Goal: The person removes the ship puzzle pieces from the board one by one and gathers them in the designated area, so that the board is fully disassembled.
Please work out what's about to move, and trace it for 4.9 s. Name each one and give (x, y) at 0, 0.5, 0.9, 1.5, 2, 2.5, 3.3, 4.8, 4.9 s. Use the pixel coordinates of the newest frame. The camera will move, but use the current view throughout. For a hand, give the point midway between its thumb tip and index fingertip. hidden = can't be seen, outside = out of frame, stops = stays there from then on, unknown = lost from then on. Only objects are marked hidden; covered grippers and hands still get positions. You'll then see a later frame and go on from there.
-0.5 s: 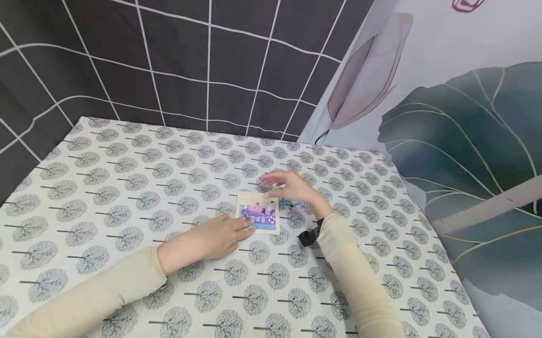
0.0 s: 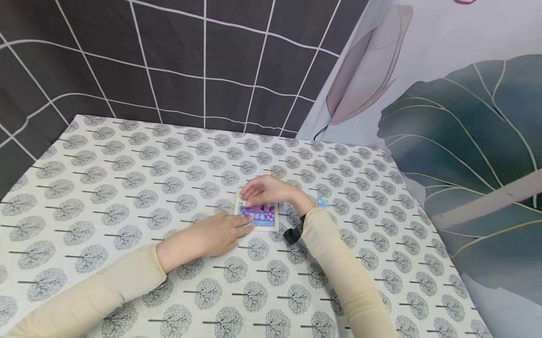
blue and purple puzzle piece: (244, 209) (244, 209) (244, 207) (243, 207) (244, 207) (248, 204) (269, 203) (291, 215) (292, 216)
right hand: (248, 201) (244, 203) (245, 206) (246, 208) (246, 207) (251, 202) (273, 202) (294, 215) (295, 214)

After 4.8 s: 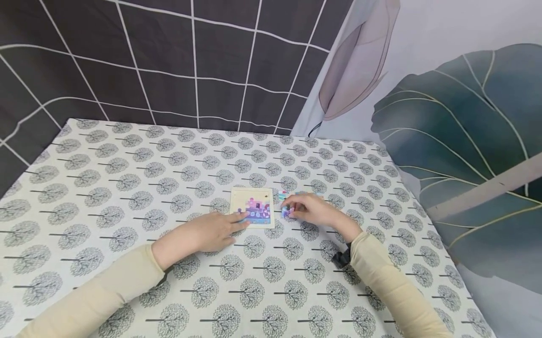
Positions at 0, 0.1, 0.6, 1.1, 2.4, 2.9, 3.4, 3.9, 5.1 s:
right hand: (289, 212) (290, 211) (289, 209) (289, 210) (269, 192) (258, 191) (252, 200) (252, 204) (254, 206)

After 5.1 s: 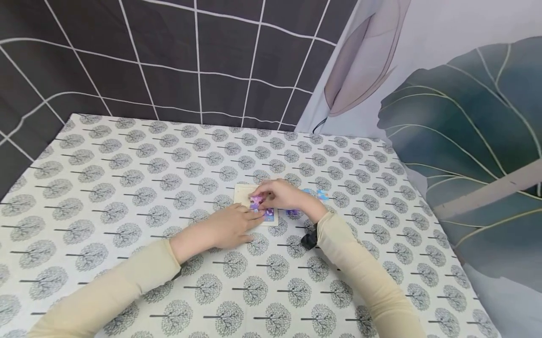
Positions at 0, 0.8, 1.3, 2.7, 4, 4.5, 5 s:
pink ship cabin puzzle piece: (256, 202) (259, 201) (270, 201) (310, 205) (309, 208) stops
right hand: (257, 203) (262, 202) (273, 200) (312, 206) (310, 209) (312, 205) (307, 200)

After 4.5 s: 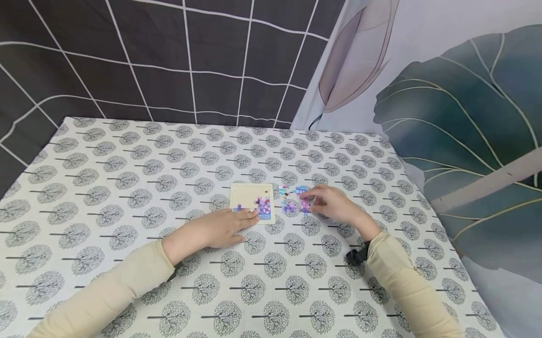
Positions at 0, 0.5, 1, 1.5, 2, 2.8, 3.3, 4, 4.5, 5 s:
purple lifebuoy puzzle piece: (264, 205) (264, 205) (264, 205) (264, 205) (264, 205) (262, 203) (261, 202) (263, 200) (269, 198) (280, 200)
right hand: (309, 202) (303, 197) (287, 189) (269, 184) (263, 192) (264, 206) (263, 206) (264, 203) (271, 197) (282, 199)

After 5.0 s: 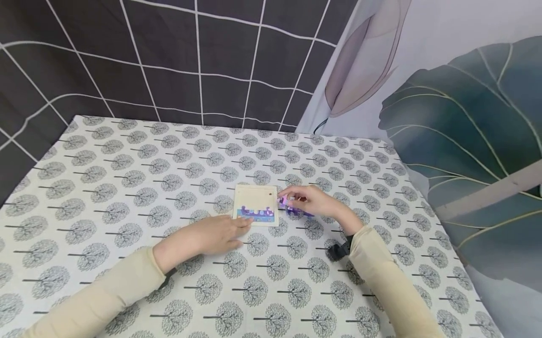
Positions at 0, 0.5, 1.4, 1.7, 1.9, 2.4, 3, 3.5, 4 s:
purple lifebuoy puzzle piece: (285, 202) (296, 208) (322, 211) (328, 211) stops
right hand: (286, 201) (299, 208) (324, 210) (331, 210) (333, 211) (331, 211) (331, 211) (331, 212) (329, 206)

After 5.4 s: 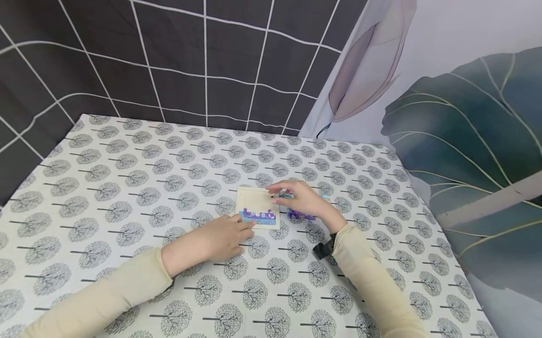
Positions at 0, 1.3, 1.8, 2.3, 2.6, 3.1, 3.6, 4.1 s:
blue water corner puzzle piece: (246, 214) (244, 213) (244, 213) (244, 213) (243, 214) (249, 207) (261, 208) (273, 219)
right hand: (273, 196) (246, 213) (246, 215) (246, 217) (246, 217) (248, 210) (262, 207) (275, 217)

